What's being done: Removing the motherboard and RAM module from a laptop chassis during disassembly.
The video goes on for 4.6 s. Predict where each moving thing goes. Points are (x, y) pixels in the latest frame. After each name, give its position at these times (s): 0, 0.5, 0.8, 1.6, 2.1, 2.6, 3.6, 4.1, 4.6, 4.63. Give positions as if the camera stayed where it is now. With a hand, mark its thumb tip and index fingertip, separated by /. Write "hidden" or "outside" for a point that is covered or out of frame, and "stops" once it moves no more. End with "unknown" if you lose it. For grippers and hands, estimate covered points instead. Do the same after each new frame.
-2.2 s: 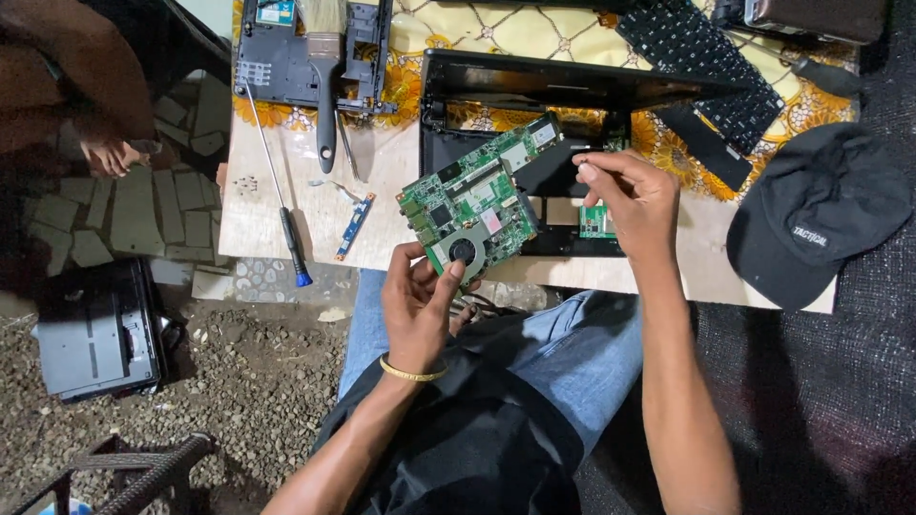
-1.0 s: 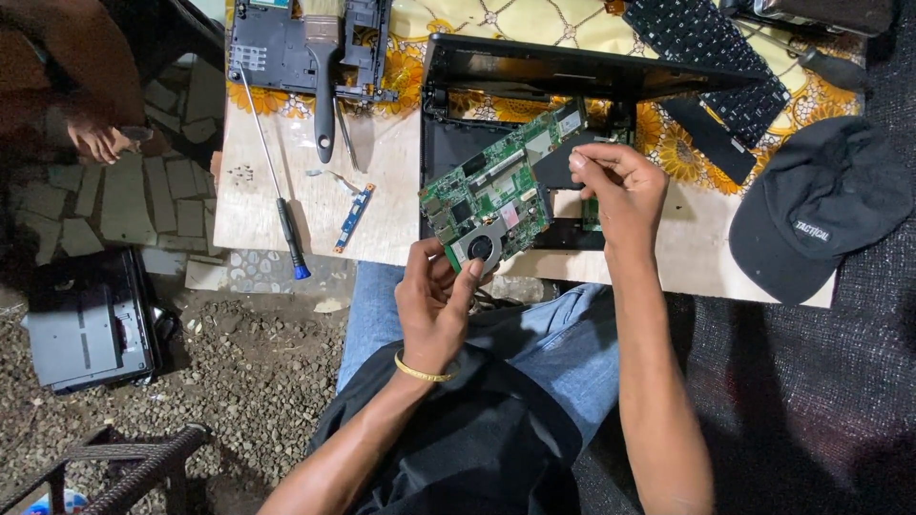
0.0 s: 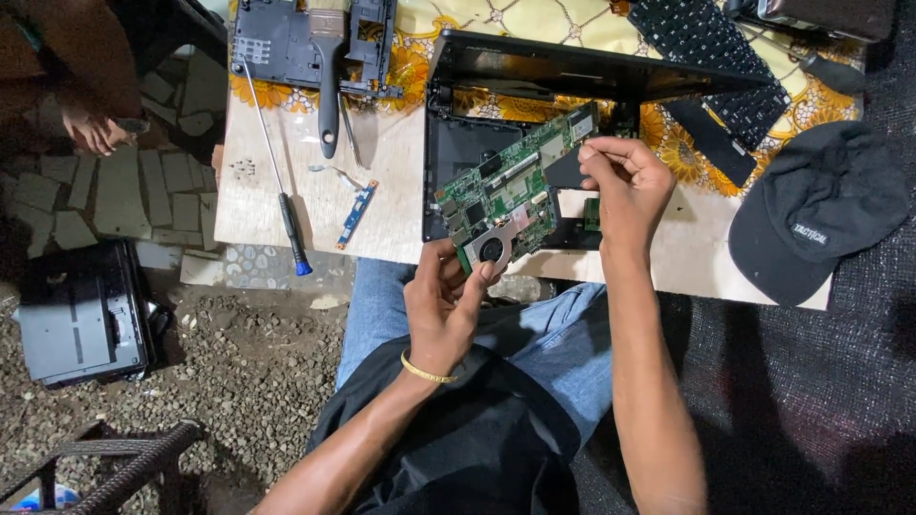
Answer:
green laptop motherboard with fan: (508, 192) (508, 193) (504, 196) (505, 211) (496, 217) (495, 220) (500, 201) stops
right hand: (581, 151)/(589, 142) (581, 151)/(587, 142) (585, 154)/(586, 144) (574, 177)/(567, 176) (558, 177)/(560, 181) (557, 180)/(560, 176) (573, 181)/(567, 172) (577, 169)/(573, 163) (579, 157)/(576, 159) (580, 156)/(576, 159)

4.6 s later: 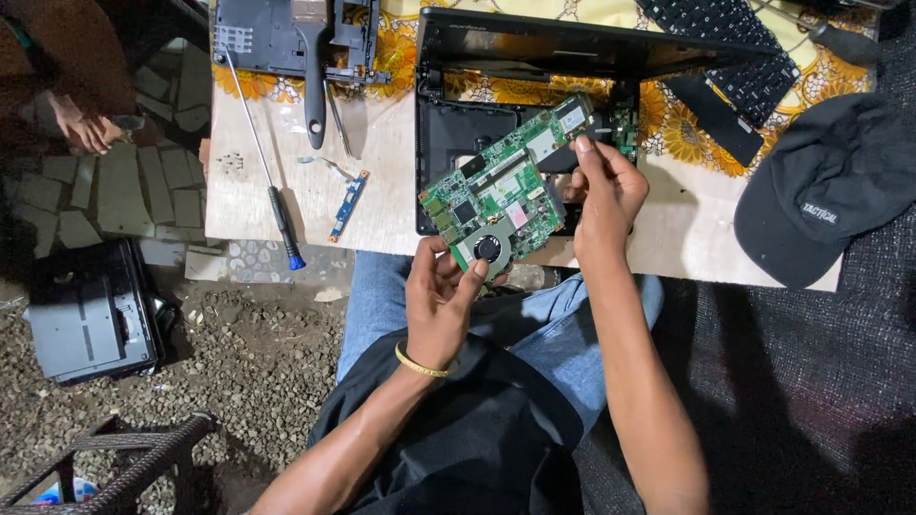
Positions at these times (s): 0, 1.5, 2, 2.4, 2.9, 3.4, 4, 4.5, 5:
right hand: (577, 140)/(574, 143) (588, 146)/(587, 141) (595, 145)/(588, 142) (582, 151)/(583, 141) (584, 141)/(584, 139) (592, 130)/(586, 136) (593, 128)/(587, 144) stops

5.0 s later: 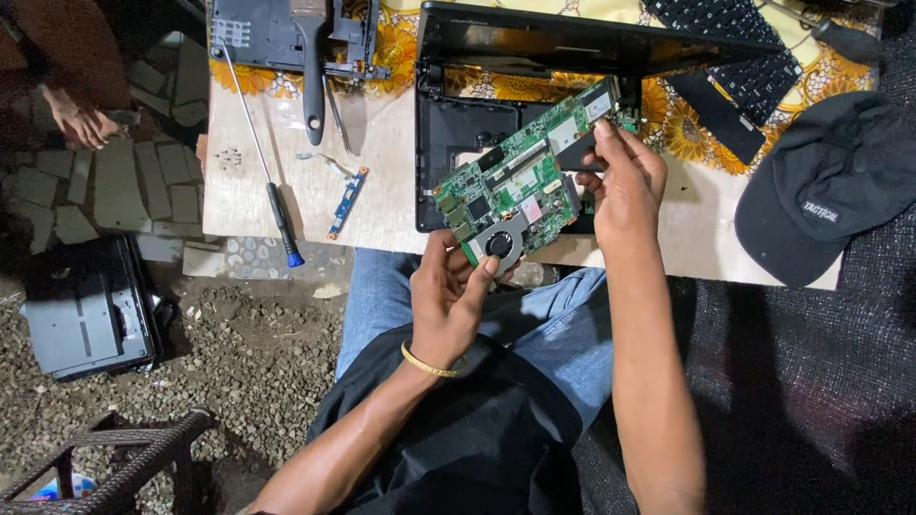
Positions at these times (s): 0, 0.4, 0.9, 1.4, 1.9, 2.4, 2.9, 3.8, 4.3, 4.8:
green laptop motherboard with fan: (515, 182) (519, 184) (510, 183) (516, 188) (517, 186) (519, 182) (497, 178) (480, 162) (484, 165) (492, 168)
left hand: (495, 256)/(477, 243) (491, 264)/(475, 252) (490, 256)/(474, 243) (490, 263)/(476, 252) (488, 260)/(477, 253) (501, 258)/(483, 247) (465, 253)/(455, 236) (448, 232)/(438, 217) (463, 235)/(450, 216) (463, 245)/(452, 229)
right hand: (599, 126)/(595, 139) (594, 128)/(590, 140) (594, 126)/(589, 137) (587, 135)/(585, 148) (584, 134)/(581, 146) (594, 125)/(590, 142) (607, 142)/(598, 132) (583, 168)/(587, 158) (574, 157)/(572, 141) (591, 148)/(584, 132)

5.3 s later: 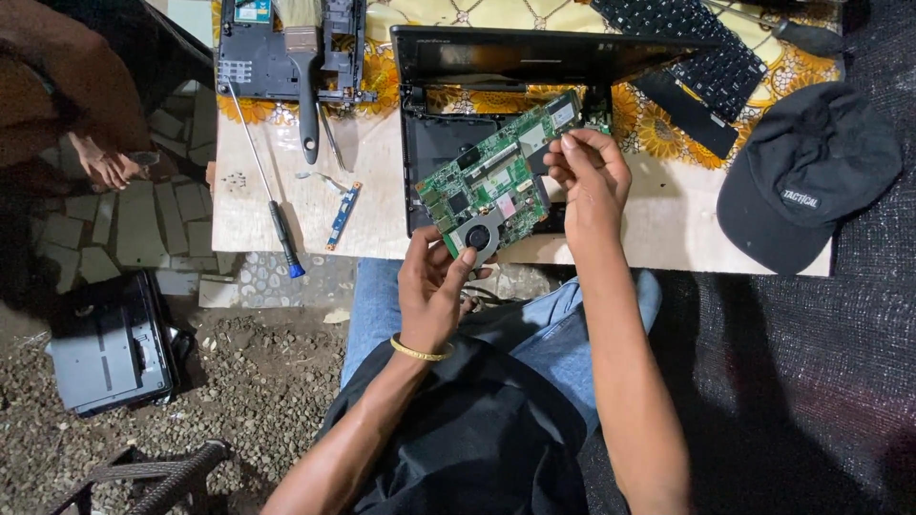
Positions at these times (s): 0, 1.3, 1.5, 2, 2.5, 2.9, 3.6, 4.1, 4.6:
green laptop motherboard with fan: (492, 182) (490, 181) (491, 181) (503, 184) (507, 184) (509, 185) stops
left hand: (466, 254)/(454, 237) (471, 251)/(459, 229) (474, 251)/(462, 229) (478, 256)/(465, 239) (478, 260)/(467, 242) (481, 257)/(469, 238) (482, 258)/(472, 238) (483, 261)/(468, 253) (488, 262)/(474, 254)
right hand: (565, 139)/(570, 134) (570, 143)/(573, 138) (573, 142)/(576, 135) (574, 138)/(572, 146) (586, 137)/(579, 146) (590, 140)/(582, 149) (592, 141)/(585, 150) (590, 135)/(585, 142) (587, 135)/(586, 145)

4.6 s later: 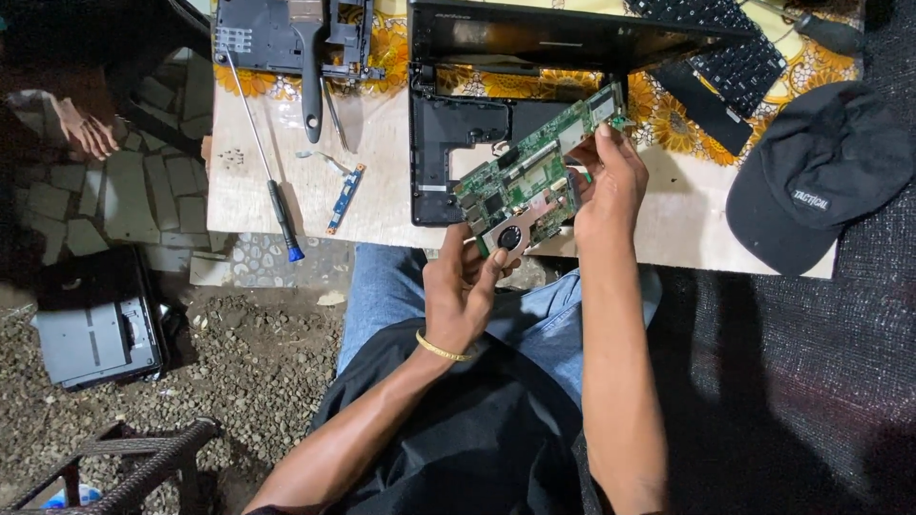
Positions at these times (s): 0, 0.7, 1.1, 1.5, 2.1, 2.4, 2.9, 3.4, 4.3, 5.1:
green laptop motherboard with fan: (527, 177) (503, 172) (513, 178) (514, 184) (505, 182) (511, 178) (515, 179) (517, 174) (519, 176) (523, 181)
left hand: (496, 254)/(482, 246) (467, 250)/(454, 236) (479, 254)/(463, 244) (484, 254)/(468, 244) (479, 254)/(465, 242) (484, 253)/(471, 243) (487, 254)/(474, 239) (486, 251)/(473, 238) (483, 256)/(468, 244) (495, 263)/(479, 253)

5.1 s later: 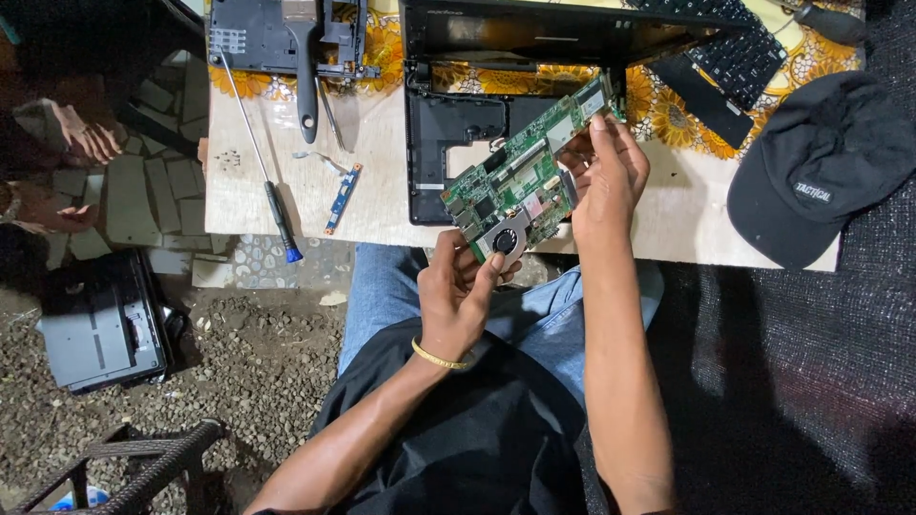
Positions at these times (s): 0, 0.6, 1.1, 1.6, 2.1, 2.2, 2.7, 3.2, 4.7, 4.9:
left hand: (493, 260)/(476, 249) (497, 262)/(481, 250) (480, 257)/(466, 246) (483, 258)/(470, 245) (492, 253)/(477, 241) (493, 255)/(479, 247) (494, 259)/(482, 250) (490, 251)/(477, 237) (498, 260)/(485, 248) (509, 265)/(495, 256)

